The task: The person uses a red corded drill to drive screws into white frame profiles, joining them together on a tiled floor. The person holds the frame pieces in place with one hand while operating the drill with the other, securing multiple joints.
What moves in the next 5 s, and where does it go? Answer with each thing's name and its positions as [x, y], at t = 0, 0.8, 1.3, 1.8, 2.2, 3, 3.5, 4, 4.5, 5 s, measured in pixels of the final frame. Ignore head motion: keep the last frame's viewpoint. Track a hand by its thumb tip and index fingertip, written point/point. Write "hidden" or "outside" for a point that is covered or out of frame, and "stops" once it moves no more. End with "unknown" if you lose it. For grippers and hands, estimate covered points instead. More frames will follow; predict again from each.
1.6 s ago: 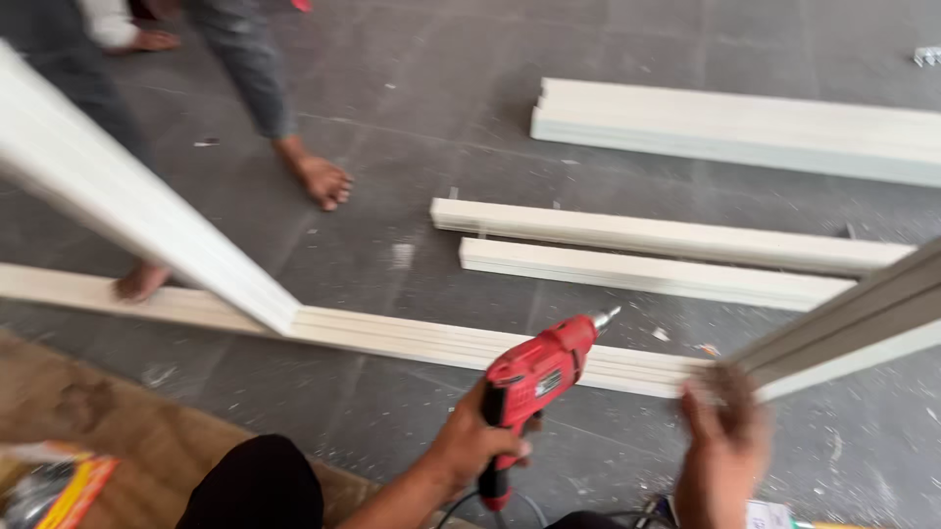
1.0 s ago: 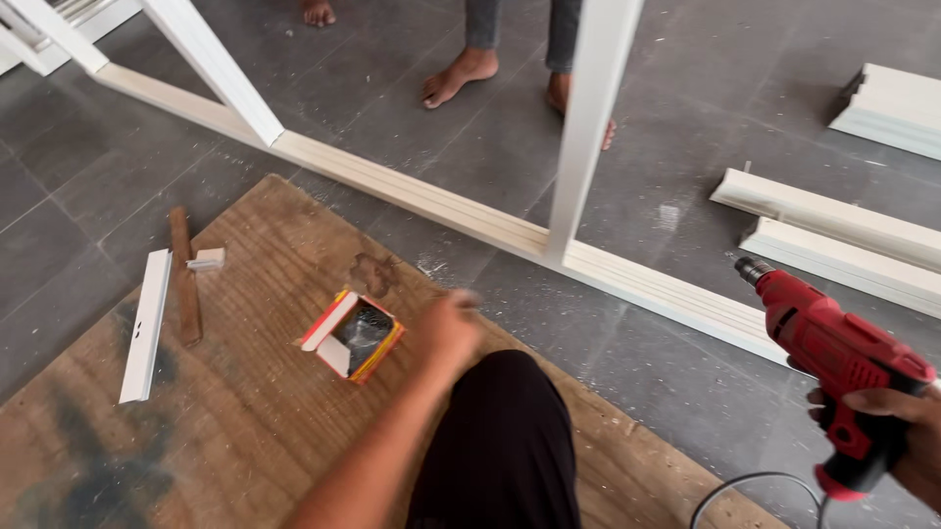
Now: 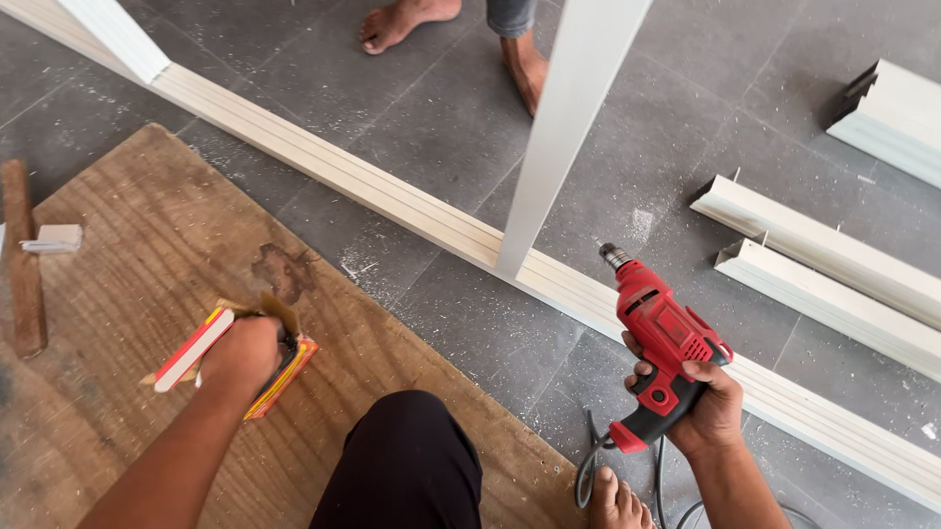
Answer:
red corded drill: [666, 335] [876, 344] [681, 409] [676, 361] [691, 343] [694, 419] [682, 429] [666, 397] [671, 400] [672, 404]
small screw: hidden hidden [529, 326] [525, 320] [531, 320] [538, 342] [542, 345] [539, 330] stops
left hand: [272, 350]/[274, 339] [398, 334]/[396, 316] [522, 320]/[531, 324] [520, 315]/[529, 318] [525, 316]/[534, 319] [538, 331]/[542, 341] [551, 341]/[539, 335] [554, 258]/[533, 242] [547, 265]/[527, 252] [523, 279]/[512, 240]
right hand: [689, 369]/[652, 318] [603, 491]/[615, 462] [718, 452]/[677, 433] [711, 410]/[669, 394] [722, 393]/[680, 380] [732, 449]/[693, 430] [710, 440]/[667, 426] [682, 412]/[635, 401] [679, 417]/[633, 407] [673, 409]/[639, 410]

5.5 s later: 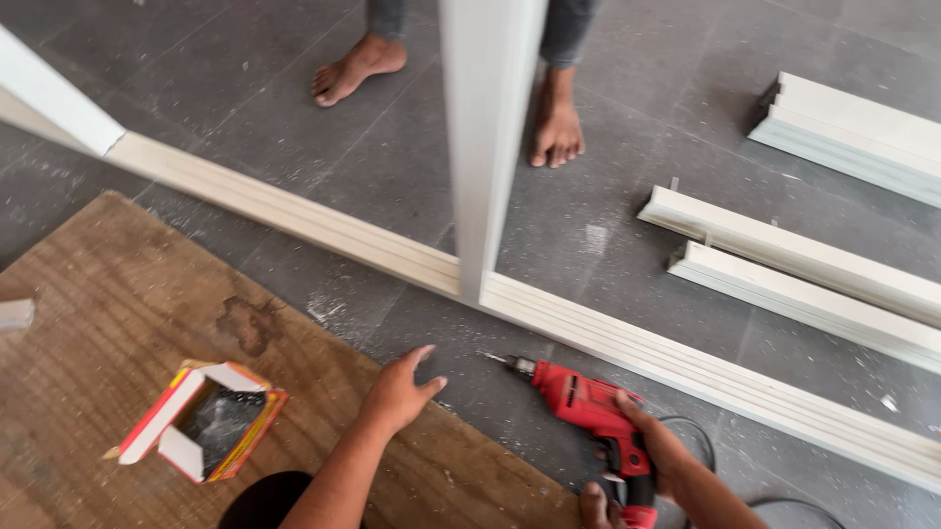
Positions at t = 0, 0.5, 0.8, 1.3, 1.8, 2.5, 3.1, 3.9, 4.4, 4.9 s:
red corded drill: [588, 406] [536, 376] [536, 376] [536, 376] [536, 376] [536, 376] [536, 376] [581, 398] [353, 319] [146, 145]
red and yellow screw box: [210, 422] [210, 422] [210, 422] [210, 422] [210, 422] [210, 422] [210, 422] [210, 422] outside outside
small screw: [485, 354] [491, 356] [491, 356] [491, 356] [491, 356] [491, 356] [491, 356] [500, 338] [278, 193] [265, 107]
left hand: [445, 377]/[431, 340] [433, 329]/[407, 277] [448, 324]/[429, 263] [441, 323]/[426, 264] [447, 322]/[427, 264] [450, 324]/[429, 263] [448, 325]/[425, 263] [366, 391]/[356, 341] [155, 428]/[138, 401] [170, 265]/[250, 269]
right hand: [620, 395]/[599, 417] [586, 346]/[606, 301] [479, 311]/[500, 280] [495, 316]/[505, 293] [491, 314]/[502, 291] [489, 311]/[500, 287] [481, 308]/[493, 282] [612, 358]/[605, 408] [411, 299]/[399, 345] [197, 150]/[142, 177]

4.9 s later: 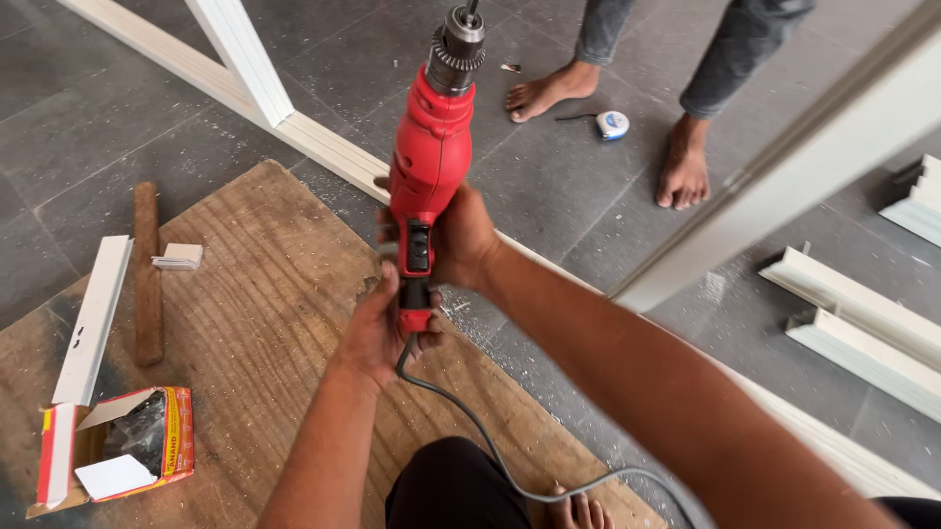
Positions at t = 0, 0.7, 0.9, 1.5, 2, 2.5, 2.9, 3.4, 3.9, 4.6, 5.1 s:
red corded drill: [429, 169] [420, 129] [409, 147] [422, 219] [469, 249] [486, 274] [494, 286] [496, 284] [505, 264] stops
small screw: [477, 136] outside [593, 19] [587, 182] [601, 264] [601, 313] [602, 336] stops
left hand: [382, 262]/[429, 274] [365, 228]/[406, 245] [359, 238]/[389, 257] [394, 271]/[425, 253] [436, 280]/[455, 273] [448, 293]/[465, 292] [459, 298]/[468, 305] [462, 297]/[474, 301] [474, 273]/[488, 271] stops
right hand: [428, 167]/[376, 182] [457, 142]/[415, 98] [423, 134]/[420, 126] [502, 326]/[516, 294] [602, 358]/[621, 324] [664, 315]/[627, 314] [647, 339]/[648, 324] [647, 344]/[652, 330] [650, 337]/[653, 324] [608, 360]/[626, 355] [607, 366]/[626, 358]

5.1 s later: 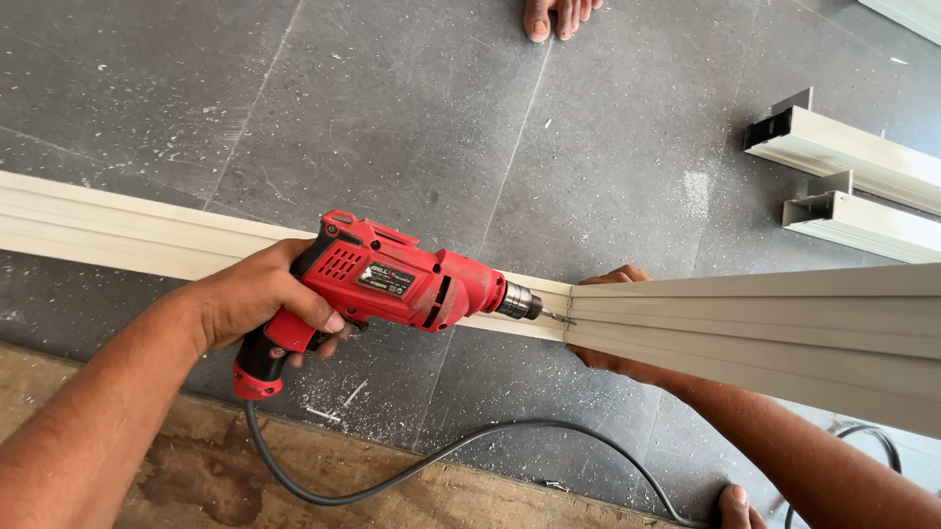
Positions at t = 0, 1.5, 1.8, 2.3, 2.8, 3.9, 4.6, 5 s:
red corded drill: [385, 282] [397, 289] [405, 292] [410, 292] [315, 316] [263, 315] [270, 313] [331, 321]
small screw: [569, 320] [573, 327] [574, 327] [593, 331] stops
small screw: hidden hidden hidden hidden hidden [474, 212] [487, 209] [545, 264]
left hand: [340, 319]/[362, 294] [345, 325]/[360, 307] [351, 332]/[371, 311] [352, 332]/[398, 293] [271, 408]/[316, 323] [231, 407]/[269, 325] [234, 405]/[274, 321] [287, 401]/[325, 328]
right hand: [570, 335]/[588, 313] [571, 343]/[588, 311] [574, 342]/[589, 310] [580, 344]/[604, 298] [549, 455]/[526, 446] [484, 185]/[466, 187] [466, 337]/[463, 331] [611, 351]/[620, 282]

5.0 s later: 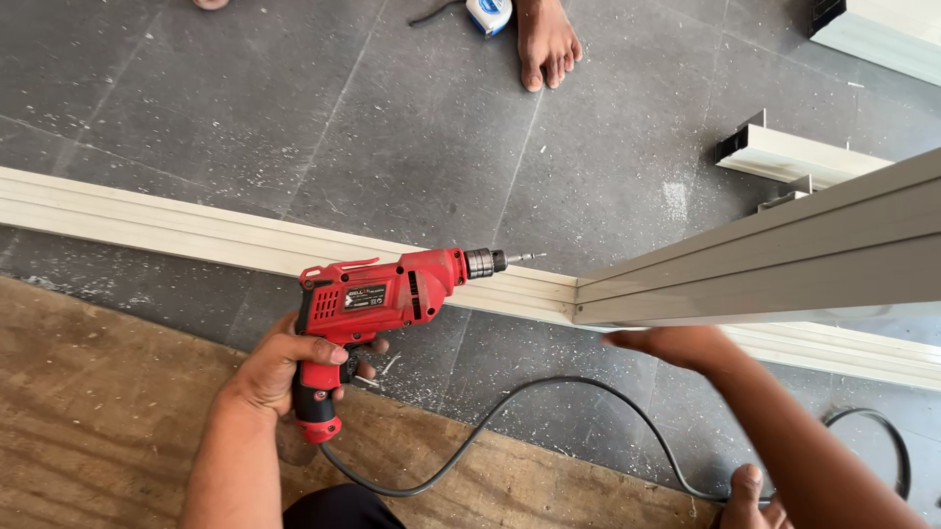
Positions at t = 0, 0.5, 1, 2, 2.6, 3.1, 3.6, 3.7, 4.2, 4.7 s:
red corded drill: [370, 301] [392, 303] [417, 298] [428, 279] [433, 275] [432, 277] [434, 277] [434, 278] [437, 276] [452, 278]
small screw: [538, 254] [554, 271] [577, 285] [579, 290] [578, 291] [579, 294] [581, 294] [581, 294] [581, 292] [589, 293]
left hand: [337, 357]/[365, 311] [355, 355]/[382, 315] [377, 342]/[410, 312] [391, 307]/[416, 295] [392, 301]/[408, 297] [392, 303]/[408, 297] [393, 305]/[410, 299] [394, 304]/[411, 299] [396, 302]/[414, 297] [414, 307]/[434, 294]
right hand: [606, 337]/[611, 279] [594, 334]/[598, 298] [576, 338]/[577, 304] [577, 336]/[587, 305] [582, 342]/[592, 312] stops

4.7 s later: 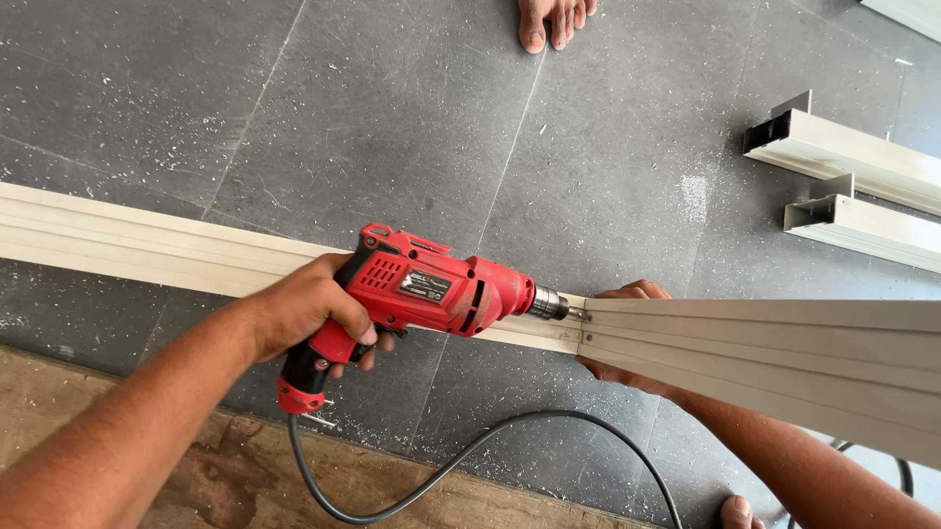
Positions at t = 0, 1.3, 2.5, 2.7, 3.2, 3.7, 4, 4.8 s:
red corded drill: [419, 291] [246, 434] [430, 484] [367, 438] [372, 413] [340, 378] [336, 359] [377, 364]
large white frame assembly: [584, 326] [584, 326] [584, 326] [584, 326] [602, 320] [611, 317] [652, 313] [815, 315]
left hand: [368, 331]/[398, 308] outside/[202, 496] [416, 490]/[460, 422] [407, 418]/[431, 354] [348, 437]/[332, 369] [311, 425]/[273, 373] [311, 403]/[267, 356] [323, 412]/[287, 370]
right hand: [578, 357]/[591, 326] outside/[350, 351] [539, 369]/[519, 312] [498, 412]/[514, 292] [561, 365]/[569, 303] [570, 335]/[575, 291] [609, 324]/[618, 286] [760, 319]/[775, 288]

